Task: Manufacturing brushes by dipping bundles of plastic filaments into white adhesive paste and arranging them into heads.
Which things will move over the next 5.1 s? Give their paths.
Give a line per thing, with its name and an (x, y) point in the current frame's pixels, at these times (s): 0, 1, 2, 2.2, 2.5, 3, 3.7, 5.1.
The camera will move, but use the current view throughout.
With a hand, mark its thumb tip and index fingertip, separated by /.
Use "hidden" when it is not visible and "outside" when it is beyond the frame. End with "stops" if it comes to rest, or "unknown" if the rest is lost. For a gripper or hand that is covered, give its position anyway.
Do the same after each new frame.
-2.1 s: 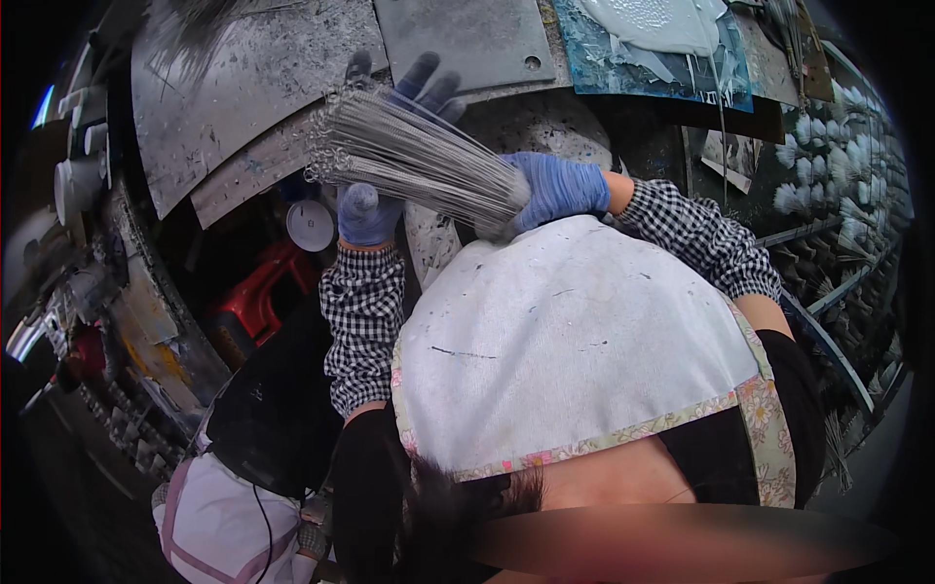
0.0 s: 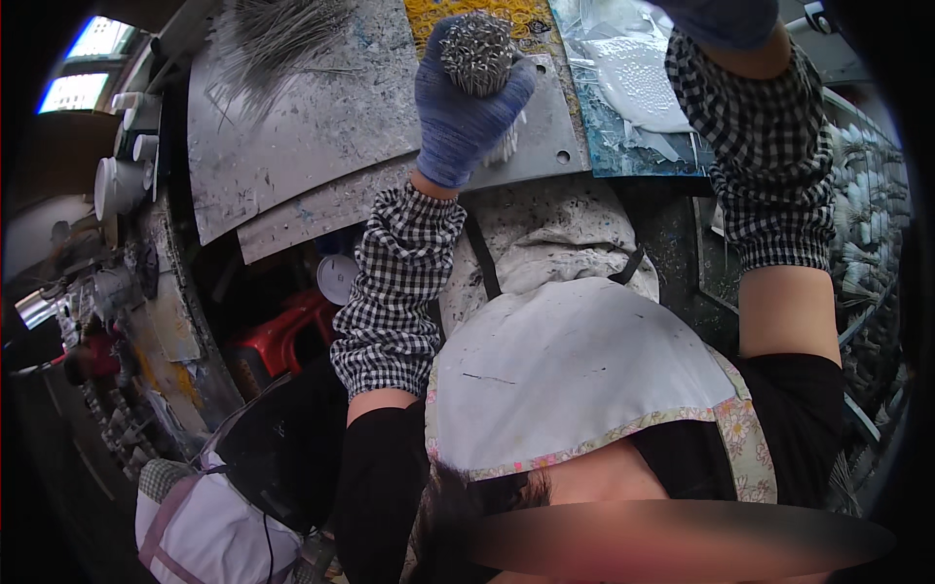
bundle of grey filaments with white-coated tips: (482, 73) (540, 123) (540, 150) (568, 119) (531, 129) (541, 151) (532, 160) (531, 46)
left hand: (531, 72)/(514, 31) (551, 75)/(544, 45) (531, 166)/(528, 103) (556, 243)/(532, 137) (551, 232)/(553, 216) (568, 233)/(566, 210) (590, 281)/(574, 225) (578, 46)/(564, 31)
right hand: (305, 48)/outside (428, 257)/(281, 129) (537, 176)/(527, 98) (524, 239)/(518, 150) (547, 258)/(544, 205) (555, 248)/(545, 217) (557, 259)/(544, 218) (492, 123)/(507, 65)

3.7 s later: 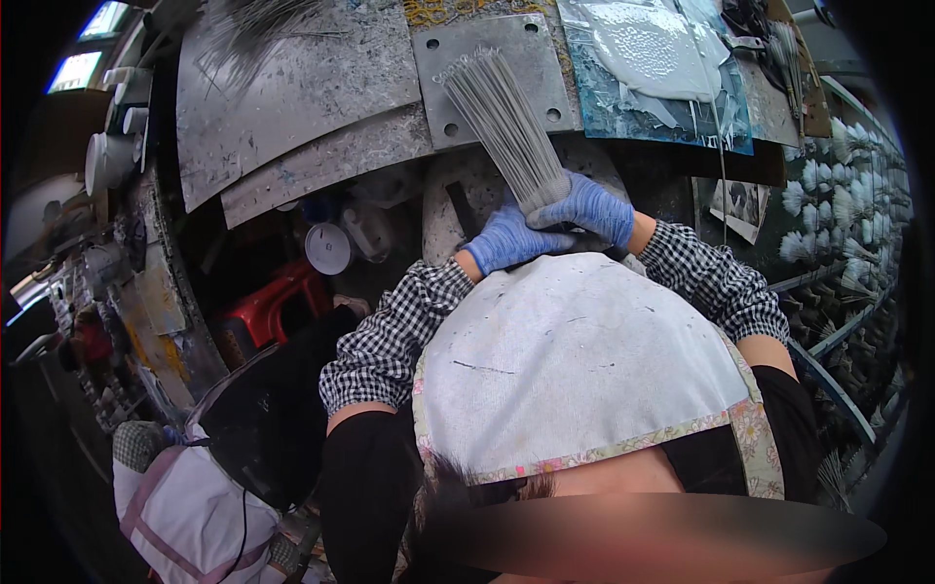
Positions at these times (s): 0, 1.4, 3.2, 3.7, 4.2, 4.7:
bundle of grey filaments with white-coated tips: (507, 128) (502, 10) (511, 61) (504, 58) (491, 35) hidden
left hand: (568, 252)/(552, 196) (546, 4)/outside (555, 32)/outside (545, 8)/outside outside (613, 13)/outside
right hand: (531, 227)/(519, 187) (465, 90)/(481, 33) (311, 82)/(256, 19) outside (471, 63)/(469, 36) (472, 75)/(472, 32)

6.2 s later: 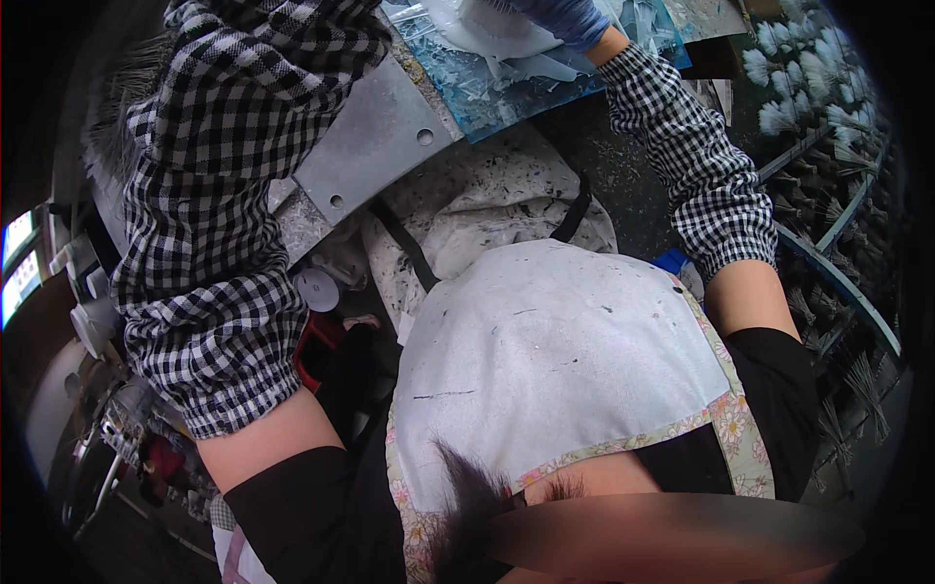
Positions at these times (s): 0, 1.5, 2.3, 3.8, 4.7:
bundle of grey filaments with white-coated tips: hidden outside (297, 87) (276, 85) (221, 137)
right hand: outside outside outside outside/(230, 15) (120, 149)/(49, 213)

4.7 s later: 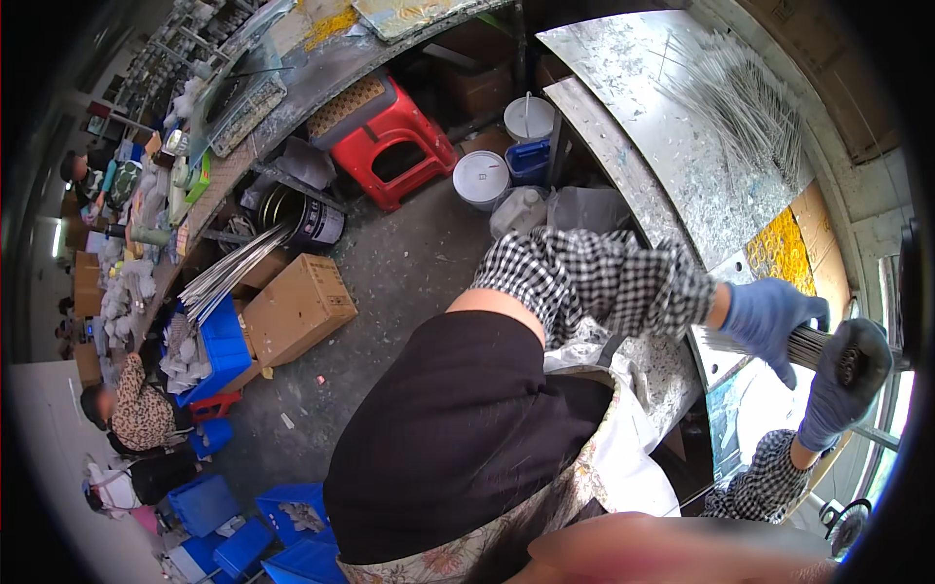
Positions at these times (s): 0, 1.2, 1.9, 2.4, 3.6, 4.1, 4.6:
bundle of grey filaments with white-coated tips: (811, 349) (800, 321) (785, 291) (838, 338) (803, 384) hidden hidden
left hand: (783, 387)/(796, 349) (769, 300)/(775, 316) (761, 224)/(775, 250) (824, 315)/(823, 316) (818, 406)/(826, 391) (798, 407)/(811, 402) (801, 406)/(816, 400)
right hand: (842, 337)/(862, 330) (799, 431)/(812, 425) (763, 422)/(769, 413) (796, 402)/(799, 394) (783, 394)/(782, 394) (772, 392)/(770, 394) (775, 391)/(773, 391)

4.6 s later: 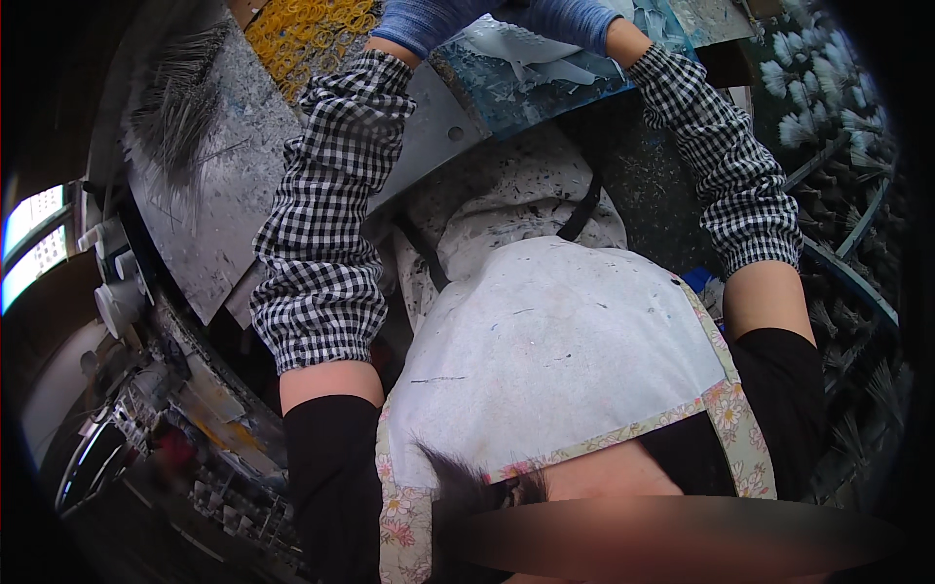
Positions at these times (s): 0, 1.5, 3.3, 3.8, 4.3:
left hand: outside (113, 120)/(107, 121) (205, 129)/(196, 126) (186, 219)/(176, 216) (205, 269)/(198, 271)

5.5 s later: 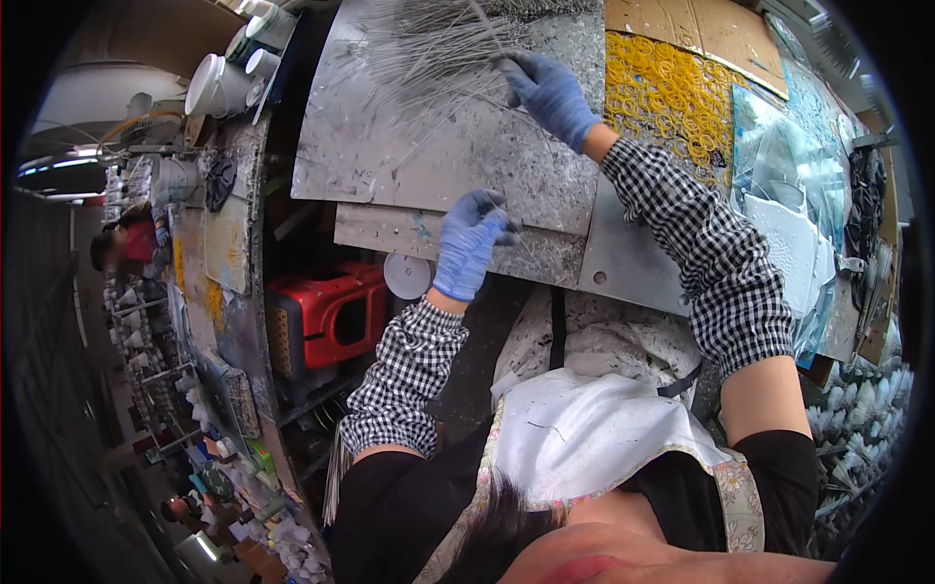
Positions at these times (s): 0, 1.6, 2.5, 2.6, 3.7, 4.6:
bunch of loose grey filaments: (446, 55) (437, 54) (460, 63) (455, 72) (444, 205) (640, 146)
left hand: (509, 210)/(506, 196) (455, 98)/(452, 49) (452, 94)/(441, 48) (455, 99)/(449, 53) (457, 207)/(462, 182) (661, 176)/(665, 134)
right hand: (498, 67)/(493, 63) outside outside outside (428, 82)/(410, 77) (592, 187)/(600, 94)

